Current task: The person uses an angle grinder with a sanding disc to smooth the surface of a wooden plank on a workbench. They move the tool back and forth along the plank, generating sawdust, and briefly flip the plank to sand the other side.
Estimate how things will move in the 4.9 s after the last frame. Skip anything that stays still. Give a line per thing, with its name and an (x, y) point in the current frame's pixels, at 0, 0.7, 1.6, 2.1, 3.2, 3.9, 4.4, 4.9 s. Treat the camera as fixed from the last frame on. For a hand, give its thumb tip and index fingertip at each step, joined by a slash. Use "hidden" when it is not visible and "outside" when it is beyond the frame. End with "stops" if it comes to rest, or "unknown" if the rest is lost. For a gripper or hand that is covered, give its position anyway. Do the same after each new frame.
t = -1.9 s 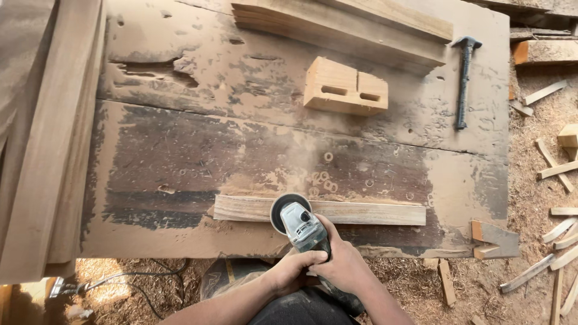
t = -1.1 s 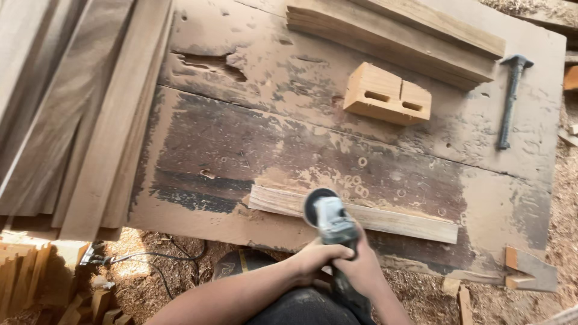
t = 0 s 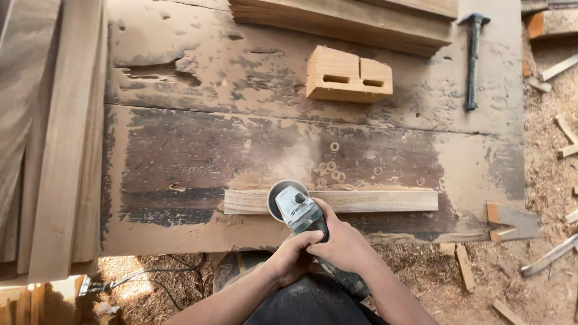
green and silver angle grinder: (310, 227) (393, 241) (255, 231) (287, 235) (470, 254) (530, 291) (524, 286) (525, 282)
narrow, slightly curved wooden plank: (331, 201) (331, 201) (331, 201) (331, 201) (331, 201) (333, 172) (331, 179) (325, 182)
left hand: (317, 233)/(327, 233) (407, 256)/(402, 256) (262, 235)/(281, 230) (294, 246)/(309, 240) (454, 264)/(443, 242) (309, 186)/(313, 173) (329, 188)/(334, 167) (352, 205)/(364, 180)
right hand: (309, 250)/(317, 195) (387, 257)/(401, 231) (253, 256)/(258, 197) (287, 263)/(289, 205) (464, 252)/(472, 243) (540, 301)/(520, 277) (533, 293)/(512, 272) (532, 288)/(513, 263)

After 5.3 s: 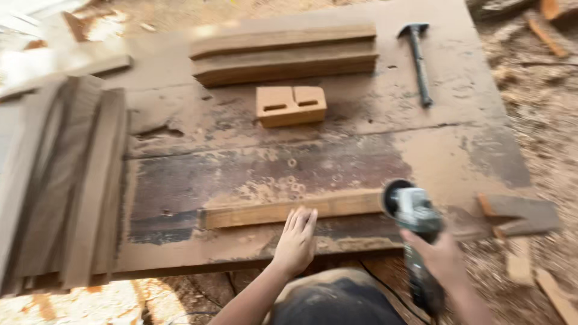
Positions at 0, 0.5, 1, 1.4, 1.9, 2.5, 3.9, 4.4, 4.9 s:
green and silver angle grinder: (420, 233) (337, 229) (220, 220) (224, 221) (221, 226) (231, 225) (306, 223) (353, 225) (313, 217)
left hand: (314, 236)/(315, 208) (310, 238)/(323, 239) (219, 224)/(231, 217) (224, 225)/(237, 222) (228, 229)/(238, 229) (235, 231)/(247, 231) (308, 232)/(322, 235) (354, 233)/(367, 238) (314, 224)/(320, 225)
right hand: (405, 234)/(414, 223) (322, 230)/(354, 213) (210, 226)/(225, 201) (215, 229)/(234, 201) (205, 233)/(224, 202) (223, 238)/(239, 201) (295, 236)/(316, 200) (344, 236)/(367, 207) (311, 228)/(322, 207)

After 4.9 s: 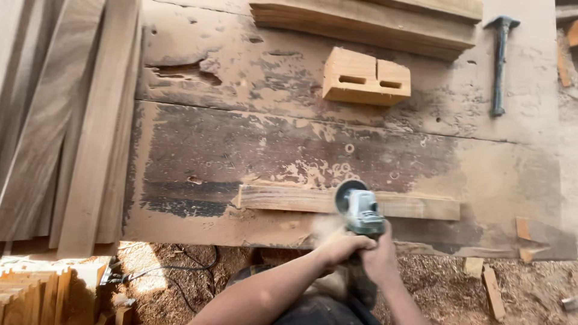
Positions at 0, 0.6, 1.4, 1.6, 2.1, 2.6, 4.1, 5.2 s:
green and silver angle grinder: (365, 230) (274, 223) (297, 221) (306, 221) (339, 226) (378, 231) (392, 235) (290, 231)
left hand: (374, 245)/(370, 240) (282, 230)/(282, 225) (301, 228)/(310, 226) (311, 228)/(320, 227) (343, 237)/(349, 240) (381, 243)/(383, 243) (400, 251)/(394, 248) (296, 243)/(299, 240)
right hand: (360, 241)/(374, 219) (261, 235)/(278, 197) (292, 234)/(310, 195) (301, 234)/(320, 196) (336, 241)/(355, 203) (375, 246)/(396, 211) (388, 248)/(399, 225) (284, 248)/(303, 206)

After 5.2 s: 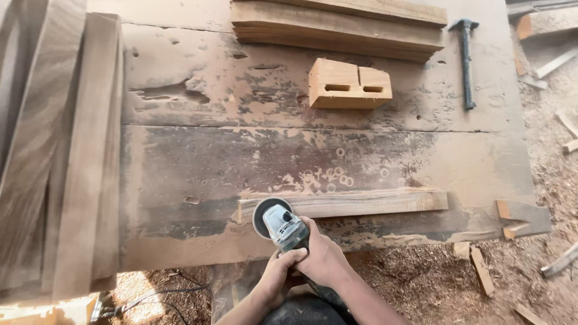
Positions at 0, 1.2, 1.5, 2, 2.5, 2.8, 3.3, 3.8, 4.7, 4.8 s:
green and silver angle grinder: (294, 242) (355, 242) (384, 242) (406, 242) (425, 240) (436, 240) (445, 239) (437, 240) (430, 235) (422, 233)
left hand: (301, 253)/(303, 249) (359, 252)/(363, 250) (385, 253)/(386, 250) (410, 254)/(406, 248) (431, 250)/(423, 247) (442, 250)/(433, 248) (448, 249)/(440, 247) (439, 254)/(425, 252) (429, 246)/(420, 245) (420, 246)/(412, 245)
right hand: (292, 260)/(303, 217) (355, 256)/(369, 222) (383, 256)/(397, 222) (411, 258)/(421, 222) (428, 253)/(438, 223) (438, 250)/(450, 224) (449, 247)/(458, 224) (446, 250)/(452, 231) (436, 245)/(448, 225) (429, 246)/(439, 222)

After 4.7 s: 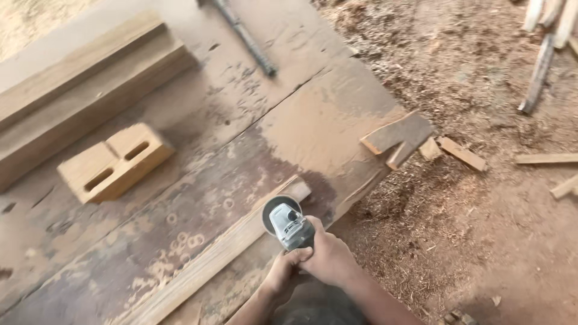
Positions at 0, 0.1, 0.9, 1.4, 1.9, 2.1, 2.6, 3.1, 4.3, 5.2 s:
green and silver angle grinder: (301, 238) (289, 244) (281, 241) (304, 225) (317, 224) (299, 230) (294, 229) (279, 235) (284, 251) (274, 271)
left hand: (306, 250)/(311, 243) (295, 259)/(301, 251) (290, 252)/(299, 243) (312, 235)/(313, 227) (326, 237)/(326, 229) (309, 240)/(313, 232) (304, 238)/(312, 233) (288, 249)/(293, 247) (296, 262)/(303, 248) (279, 285)/(285, 274)
right hand: (297, 257)/(310, 215) (287, 267)/(295, 222) (280, 261)/(285, 217) (302, 243)/(309, 203) (318, 245)/(326, 205) (299, 245)/(309, 207) (296, 243)/(308, 205) (277, 252)/(285, 214) (287, 268)/(285, 226) (275, 285)/(274, 250)

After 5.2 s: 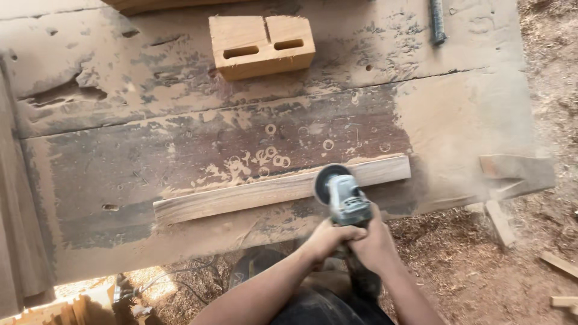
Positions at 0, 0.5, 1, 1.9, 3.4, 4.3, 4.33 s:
green and silver angle grinder: (352, 218) (228, 224) (288, 217) (391, 202) (375, 201) (389, 199) (391, 196)
left hand: (360, 233)/(354, 227) (236, 235)/(244, 228) (295, 230)/(306, 224) (399, 214)/(393, 207) (383, 215)/(381, 209) (400, 213)/(393, 206) (403, 211)/(396, 205)
right hand: (348, 231)/(360, 202) (220, 238)/(236, 200) (284, 232)/(304, 193) (390, 219)/(406, 184) (369, 215)/(387, 182) (390, 214)/(409, 185) (392, 212)/(411, 185)

